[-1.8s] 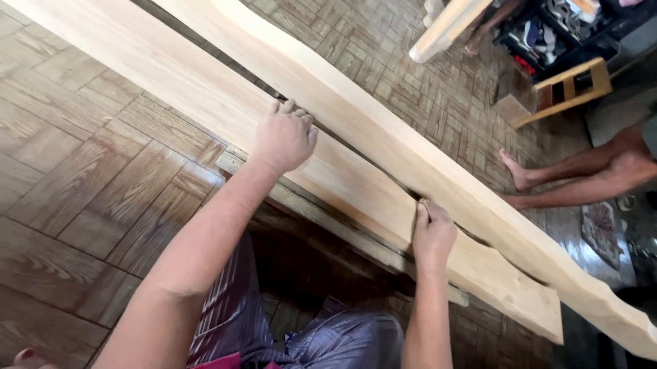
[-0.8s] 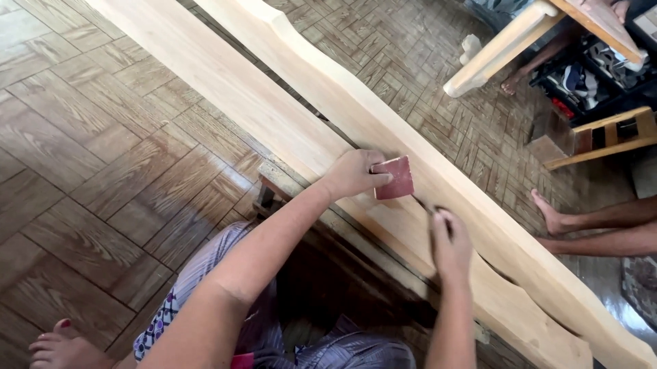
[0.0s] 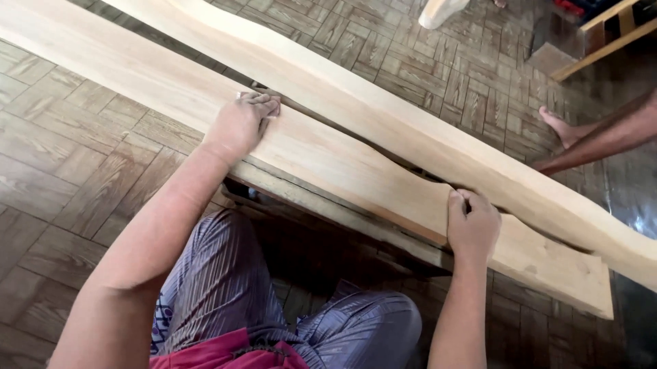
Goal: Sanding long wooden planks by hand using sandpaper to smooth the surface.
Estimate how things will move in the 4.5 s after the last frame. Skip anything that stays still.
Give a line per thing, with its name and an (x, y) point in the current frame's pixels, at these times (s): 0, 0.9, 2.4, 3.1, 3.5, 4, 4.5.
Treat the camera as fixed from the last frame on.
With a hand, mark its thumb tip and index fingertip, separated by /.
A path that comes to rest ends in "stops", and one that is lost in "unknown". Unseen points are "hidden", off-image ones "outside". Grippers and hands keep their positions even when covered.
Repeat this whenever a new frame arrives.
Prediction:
folded reddish sandpaper: (267, 105) (240, 97) (269, 111) (330, 146) (238, 98) (293, 156) (331, 161)
left hand: (271, 119)/(280, 105) (248, 106)/(243, 106) (279, 117)/(280, 112) (342, 160)/(351, 152) (234, 104)/(253, 105) (280, 174)/(311, 159) (330, 179)/(344, 169)
right hand: (452, 193)/(456, 193) (454, 197)/(458, 195) (459, 199)/(460, 197) (465, 199)/(461, 200) (466, 198)/(459, 204) (465, 202)/(453, 218) (467, 197)/(462, 199)

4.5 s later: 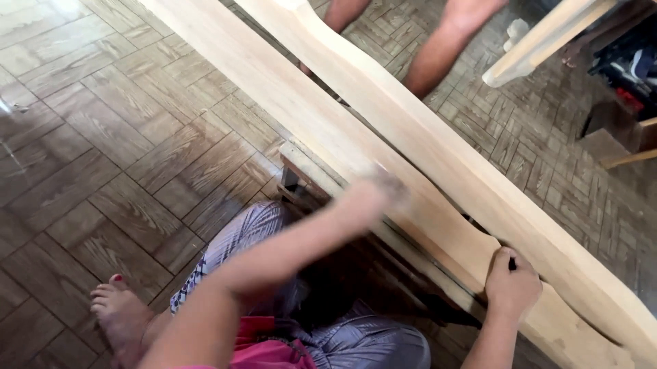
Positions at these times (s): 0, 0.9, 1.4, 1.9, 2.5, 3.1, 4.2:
folded reddish sandpaper: (390, 182) (319, 130) (422, 221) (275, 97) (374, 161) (432, 210) (416, 205)
left hand: (385, 199)/(400, 193) (310, 140)/(330, 135) (433, 232)/(434, 226) (290, 103)/(289, 92) (383, 171)/(393, 171) (420, 230)/(438, 219) (407, 223)/(433, 223)

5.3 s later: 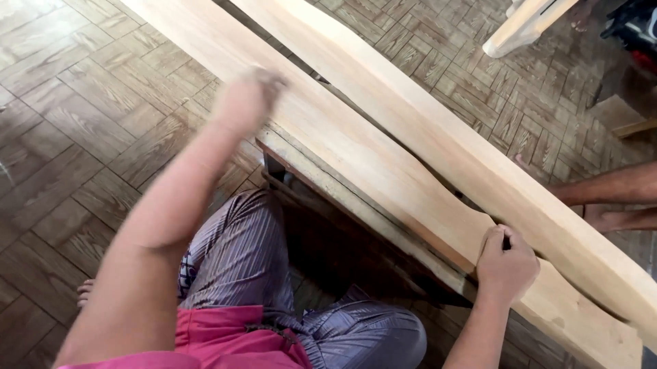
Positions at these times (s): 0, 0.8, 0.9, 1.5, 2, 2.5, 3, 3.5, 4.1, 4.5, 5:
folded reddish sandpaper: (273, 83) (304, 114) (236, 71) (379, 153) (406, 156) (314, 88) (427, 192) (248, 54) (362, 157) (221, 58) (192, 37)
left hand: (274, 85)/(290, 89) (297, 127)/(322, 121) (243, 78)/(248, 77) (383, 167)/(393, 165) (404, 173)/(411, 170) (314, 89)/(328, 94) (423, 214)/(426, 216) (255, 58)/(264, 55) (352, 175)/(380, 174) (234, 56)/(232, 53) (207, 39)/(192, 29)
right hand: (502, 234)/(492, 230) (504, 232)/(494, 235) (503, 231)/(497, 229) (504, 232)/(490, 245) (507, 234)/(492, 246) (502, 233)/(496, 228) (502, 233)/(500, 232) (503, 232)/(503, 233) (499, 232)/(492, 234) (458, 242)/(487, 215) (446, 261)/(494, 218)

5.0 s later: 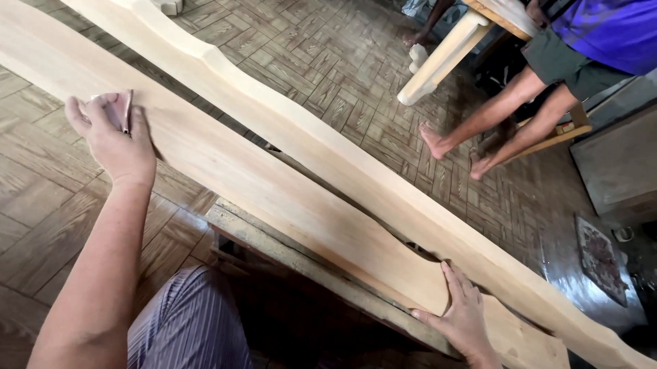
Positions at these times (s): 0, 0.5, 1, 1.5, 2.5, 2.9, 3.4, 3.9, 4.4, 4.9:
folded reddish sandpaper: (116, 109) (93, 111) (79, 113) (103, 123) (211, 165) (254, 182) (357, 245) (335, 235) (387, 257) (316, 214)
long scalloped wooden plank: (242, 172) (241, 176) (231, 178) (240, 184) (267, 188) stops
left hand: (135, 110)/(117, 101) (118, 120)/(70, 95) (108, 118)/(64, 107) (132, 135)/(84, 105) unknown
right hand: (412, 312)/(444, 262) (412, 317)/(443, 263) (416, 322)/(443, 270) (429, 336)/(456, 288) (326, 266)/(344, 229) (475, 309)/(494, 299) (404, 290)/(430, 261) (322, 246)/(332, 226) (386, 268)/(383, 256) (322, 223)/(315, 212)

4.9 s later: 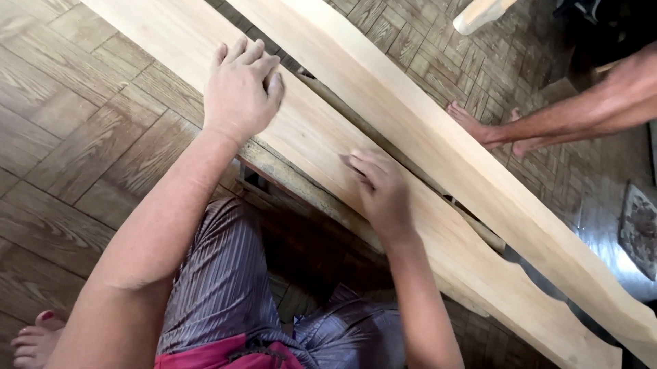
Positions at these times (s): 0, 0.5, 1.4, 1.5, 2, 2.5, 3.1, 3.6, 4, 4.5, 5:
folded reddish sandpaper: (351, 162) (459, 239) (479, 257) (437, 221) (478, 249) (399, 179) (526, 284) (374, 164) (489, 243) (445, 198) (502, 257)
right hand: (356, 173)/(351, 160) (455, 246)/(459, 232) (476, 261)/(479, 250) (436, 228)/(431, 213) (477, 257)/(477, 249) (398, 183)/(396, 174) (527, 287)/(525, 288) (375, 168)/(372, 158) (485, 241)/(482, 247) (447, 207)/(441, 210) (501, 260)/(503, 257)

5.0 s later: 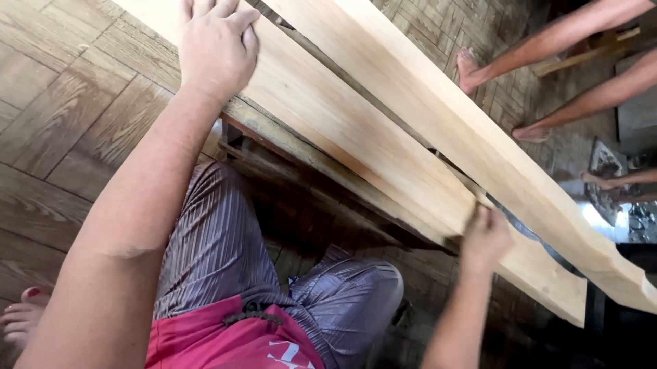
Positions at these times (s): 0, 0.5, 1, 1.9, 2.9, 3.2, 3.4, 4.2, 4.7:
folded reddish sandpaper: (483, 205) (379, 145) (485, 237) (546, 284) (578, 318) (524, 270) (432, 193) (366, 89) (273, 67)
right hand: (482, 208)/(484, 205) (378, 153)/(376, 142) (488, 244)/(487, 232) (546, 288)/(549, 280) (587, 320)/(584, 315) (531, 275)/(527, 265) (424, 202)/(428, 186) (433, 132)/(424, 124) (475, 176)/(464, 178)

